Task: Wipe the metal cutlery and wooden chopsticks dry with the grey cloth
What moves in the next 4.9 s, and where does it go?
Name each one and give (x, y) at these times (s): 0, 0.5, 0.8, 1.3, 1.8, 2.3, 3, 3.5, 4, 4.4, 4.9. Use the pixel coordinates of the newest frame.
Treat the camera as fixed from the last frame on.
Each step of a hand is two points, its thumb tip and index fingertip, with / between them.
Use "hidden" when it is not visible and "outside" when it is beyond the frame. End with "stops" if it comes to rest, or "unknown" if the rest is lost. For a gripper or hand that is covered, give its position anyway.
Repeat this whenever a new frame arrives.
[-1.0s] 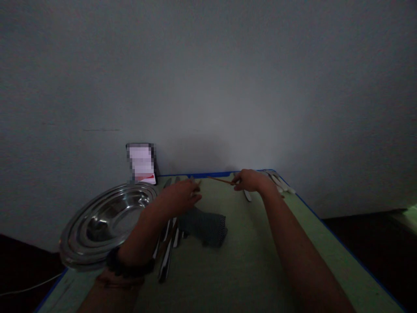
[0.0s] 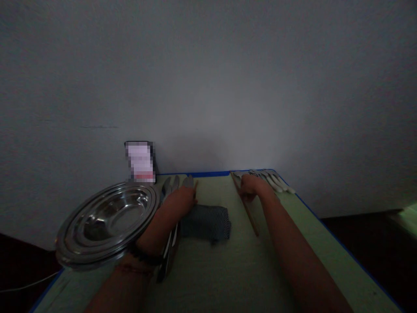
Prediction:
wooden chopstick: (178, 230) (189, 229) (184, 226) (166, 205) (174, 164) (178, 158) (177, 163) (176, 161) (159, 147) (158, 146) (155, 151)
grey cloth: (207, 223) (207, 223) (207, 223) (213, 190) (210, 169) (203, 179) (213, 170) (205, 185) (190, 168) (192, 166) (203, 163)
left hand: (193, 201)/(193, 202) (193, 207)/(191, 200) (193, 199)/(190, 205) (183, 176)/(182, 187) (199, 175)/(185, 181) (201, 159)/(180, 168) (196, 161)/(195, 163) (198, 158)/(193, 167) (175, 145)/(170, 154) (176, 146)/(169, 153) (180, 160)/(185, 147)
right hand: (243, 195)/(242, 198) (236, 195)/(238, 196) (214, 207)/(215, 200) (215, 185)/(218, 183) (217, 163)/(217, 167) (204, 187)/(204, 170) (216, 163)/(211, 162) (206, 177)/(203, 175) (218, 182)/(203, 155) (214, 174)/(203, 161) (219, 152)/(213, 152)

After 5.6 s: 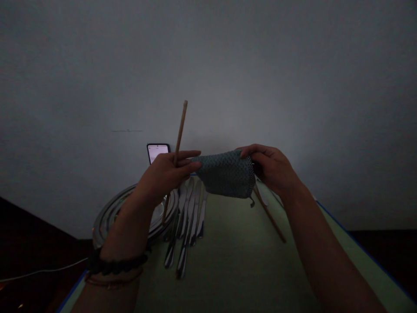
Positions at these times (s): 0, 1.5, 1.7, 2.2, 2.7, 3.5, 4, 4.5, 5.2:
wooden chopstick: (175, 162) (217, 177) (214, 176) (217, 178) (215, 178) (216, 182) (221, 179) stops
grey cloth: (227, 174) (246, 186) (252, 190) (241, 197) (247, 195) (238, 202) (244, 198) stops
left hand: (202, 166)/(203, 157) (206, 176)/(203, 178) (190, 174)/(185, 177) (219, 179)/(210, 180) (199, 180)/(198, 182) (214, 188)/(214, 187) (219, 181)/(213, 180) (220, 182)/(217, 180) (221, 183)/(219, 181)
right hand: (246, 157)/(242, 158) (239, 174)/(235, 177) (244, 176)/(241, 179) (230, 181)/(226, 183) (235, 180)/(231, 182) (222, 186)/(217, 187) (228, 181)/(222, 182) stops

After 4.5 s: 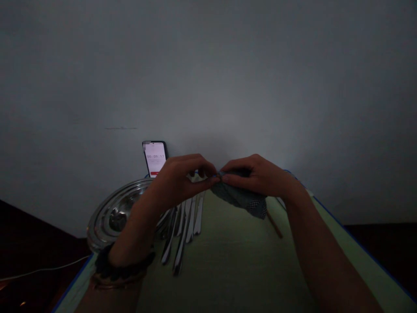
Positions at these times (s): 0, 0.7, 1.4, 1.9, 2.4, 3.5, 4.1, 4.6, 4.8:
wooden chopstick: (218, 177) (218, 178) (218, 178) (213, 181) (205, 170) (196, 144) (228, 157) (234, 201) (232, 195)
grey cloth: (241, 197) (242, 197) (241, 197) (238, 198) (252, 187) (275, 145) (217, 173) (246, 170) (240, 170)
left hand: (216, 180)/(213, 178) (217, 181)/(215, 179) (216, 181)/(215, 177) (212, 184)/(210, 182) (178, 169)/(174, 174) (187, 160)/(178, 178) (211, 198)/(213, 204) (236, 226)/(225, 232) (227, 214)/(218, 226)
right hand: (224, 180)/(218, 179) (224, 180)/(219, 179) (224, 180)/(218, 178) (222, 185)/(215, 182) (237, 174)/(233, 175) (286, 130)/(266, 128) (226, 157)/(218, 158) (254, 144)/(254, 156) unknown

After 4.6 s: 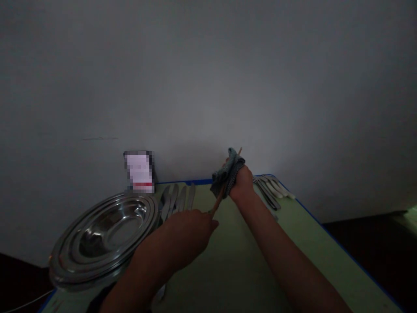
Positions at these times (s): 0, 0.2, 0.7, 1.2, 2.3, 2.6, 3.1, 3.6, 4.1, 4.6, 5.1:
wooden chopstick: (218, 203) (215, 196) (207, 194) (205, 193) (205, 205) (198, 193) (199, 203) (194, 201) stops
grey cloth: (227, 174) (222, 174) (211, 174) (204, 175) (219, 169) (215, 170) (224, 172) (210, 173) (210, 175) (211, 180) (213, 181)
left hand: (218, 223)/(210, 232) (209, 212)/(203, 225) (206, 212)/(197, 222) (206, 216)/(191, 229) (201, 228)/(189, 244) (194, 203)/(192, 204) (192, 220)/(186, 232) (192, 213)/(186, 223) (187, 218)/(187, 223) stops

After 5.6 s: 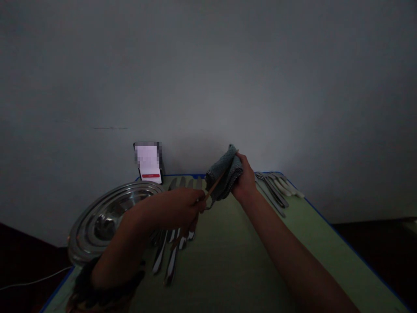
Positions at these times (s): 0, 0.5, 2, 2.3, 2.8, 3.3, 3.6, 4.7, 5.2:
wooden chopstick: (208, 194) (207, 195) (199, 194) (199, 191) (198, 187) (197, 184) (198, 181) (215, 218) (214, 220)
grey cloth: (225, 173) (223, 173) (214, 164) (217, 173) (215, 168) (214, 161) (216, 160) (221, 190) (221, 193)
left hand: (204, 207)/(200, 214) (202, 207)/(198, 217) (202, 200)/(194, 209) (203, 197)/(195, 205) (202, 191)/(198, 198) (202, 185)/(195, 197) (205, 183)/(197, 194) (222, 215)/(219, 221) (223, 213)/(220, 219)
right hand: (237, 151)/(234, 155) (235, 152)/(232, 154) (232, 159)/(226, 157) (220, 161)/(223, 160) (217, 162)/(217, 160) (223, 162)/(223, 161) (220, 164)/(222, 163) (222, 183)/(223, 180) (227, 179)/(223, 182)

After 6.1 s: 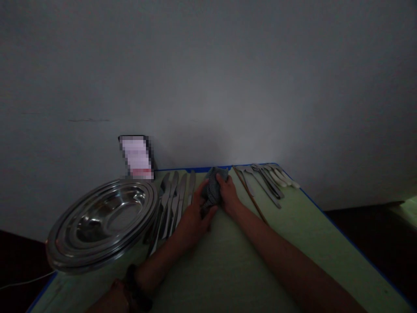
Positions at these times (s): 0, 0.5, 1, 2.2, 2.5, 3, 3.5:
left hand: (216, 207)/(207, 183) (213, 205)/(216, 197) (210, 205)/(213, 198) (214, 205)/(210, 192) (214, 206)/(211, 193) (214, 206)/(211, 193) (214, 207)/(204, 185)
right hand: (218, 174)/(220, 174) (222, 174)/(218, 174) (222, 172)/(217, 175) (216, 172)/(210, 174) stops

